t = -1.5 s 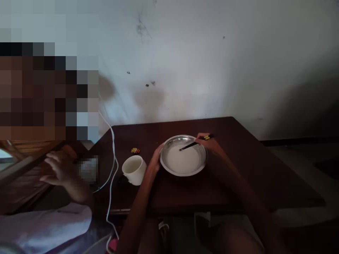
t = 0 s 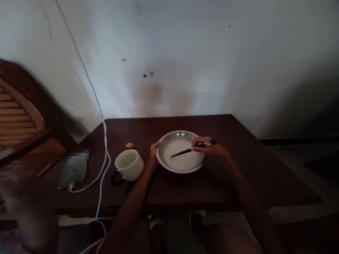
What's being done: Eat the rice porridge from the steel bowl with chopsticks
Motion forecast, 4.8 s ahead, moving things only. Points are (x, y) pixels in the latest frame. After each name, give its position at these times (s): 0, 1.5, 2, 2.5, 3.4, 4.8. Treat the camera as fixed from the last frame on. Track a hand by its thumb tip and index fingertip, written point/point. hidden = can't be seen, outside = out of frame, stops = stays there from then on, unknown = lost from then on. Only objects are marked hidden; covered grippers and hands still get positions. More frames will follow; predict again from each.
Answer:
black chopsticks with gold bands: (194, 149) (200, 144) (199, 146) (203, 147) (196, 145) (194, 147)
right hand: (191, 148)/(194, 148) (196, 144)/(198, 145) (194, 143)/(197, 145) (200, 144)/(203, 146) (194, 145)/(196, 146) (192, 145)/(194, 146)

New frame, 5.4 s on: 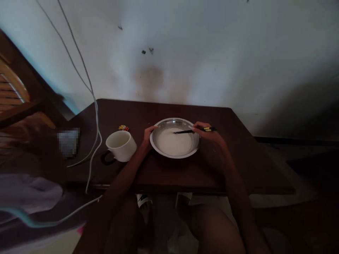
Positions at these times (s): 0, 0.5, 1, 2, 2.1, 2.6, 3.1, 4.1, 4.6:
black chopsticks with gold bands: (194, 131) (199, 131) (202, 130) (204, 133) (197, 137) (193, 136) (192, 137) (192, 139) (194, 140)
right hand: (192, 129)/(193, 132) (196, 128)/(198, 131) (198, 125)/(201, 130) (199, 128)/(201, 131) (193, 133)/(194, 135) (192, 133)/(194, 134) (189, 136)/(189, 136) (189, 138)/(189, 138) (192, 137)/(191, 137)

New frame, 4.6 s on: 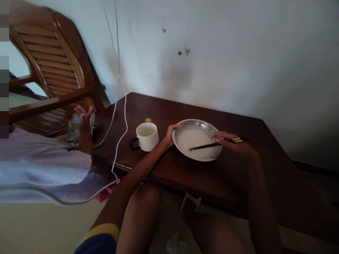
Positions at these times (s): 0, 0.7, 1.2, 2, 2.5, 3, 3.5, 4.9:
black chopsticks with gold bands: (218, 144) (214, 136) (212, 138) (231, 141) (234, 141) (233, 141) (234, 139) (224, 136)
right hand: (217, 140)/(215, 141) (213, 133)/(213, 135) (211, 135)/(210, 136) (224, 135)/(224, 139) (227, 134)/(228, 139) (228, 134)/(229, 139) (229, 134)/(228, 138) (221, 132)/(219, 134)

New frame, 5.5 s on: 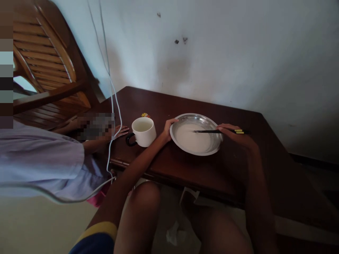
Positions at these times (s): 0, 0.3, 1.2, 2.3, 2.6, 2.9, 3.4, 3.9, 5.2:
black chopsticks with gold bands: (220, 131) (222, 139) (233, 133) (229, 132) (228, 130) (229, 129) (214, 134) (233, 133) (229, 130)
right hand: (218, 129)/(216, 132) (219, 136)/(216, 137) (227, 129)/(225, 133) (224, 128)/(225, 131) (222, 127)/(219, 131) (224, 124)/(224, 129) (210, 131)/(212, 135) (227, 125)/(231, 133) (223, 123)/(226, 131)

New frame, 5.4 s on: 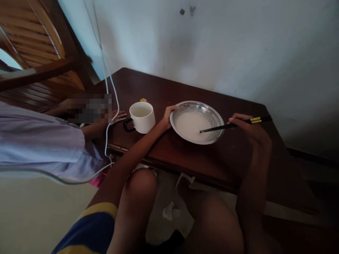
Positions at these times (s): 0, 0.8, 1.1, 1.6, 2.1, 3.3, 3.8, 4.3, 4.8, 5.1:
black chopsticks with gold bands: (235, 125) (219, 120) (221, 127) (215, 125) (214, 125) (235, 122) (238, 123) (235, 126) (238, 128) (219, 119)
right hand: (226, 118)/(230, 125) (215, 117)/(217, 122) (215, 123)/(218, 129) (211, 122)/(213, 127) (211, 123)/(211, 125) (228, 114)/(228, 122) (227, 116)/(230, 124) (226, 122)/(228, 129) (227, 124)/(229, 130) (214, 118)/(215, 122)

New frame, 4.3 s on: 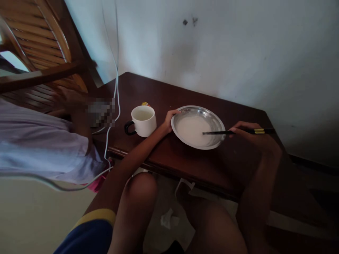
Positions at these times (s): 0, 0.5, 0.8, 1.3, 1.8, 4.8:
black chopsticks with gold bands: (237, 132) (240, 134) (220, 124) (221, 125) (216, 131) (220, 131)
right hand: (228, 127)/(230, 134) (229, 129)/(231, 135) (216, 123)/(217, 127) (214, 122)/(215, 125) (212, 130)/(211, 132) (215, 129)/(215, 133)

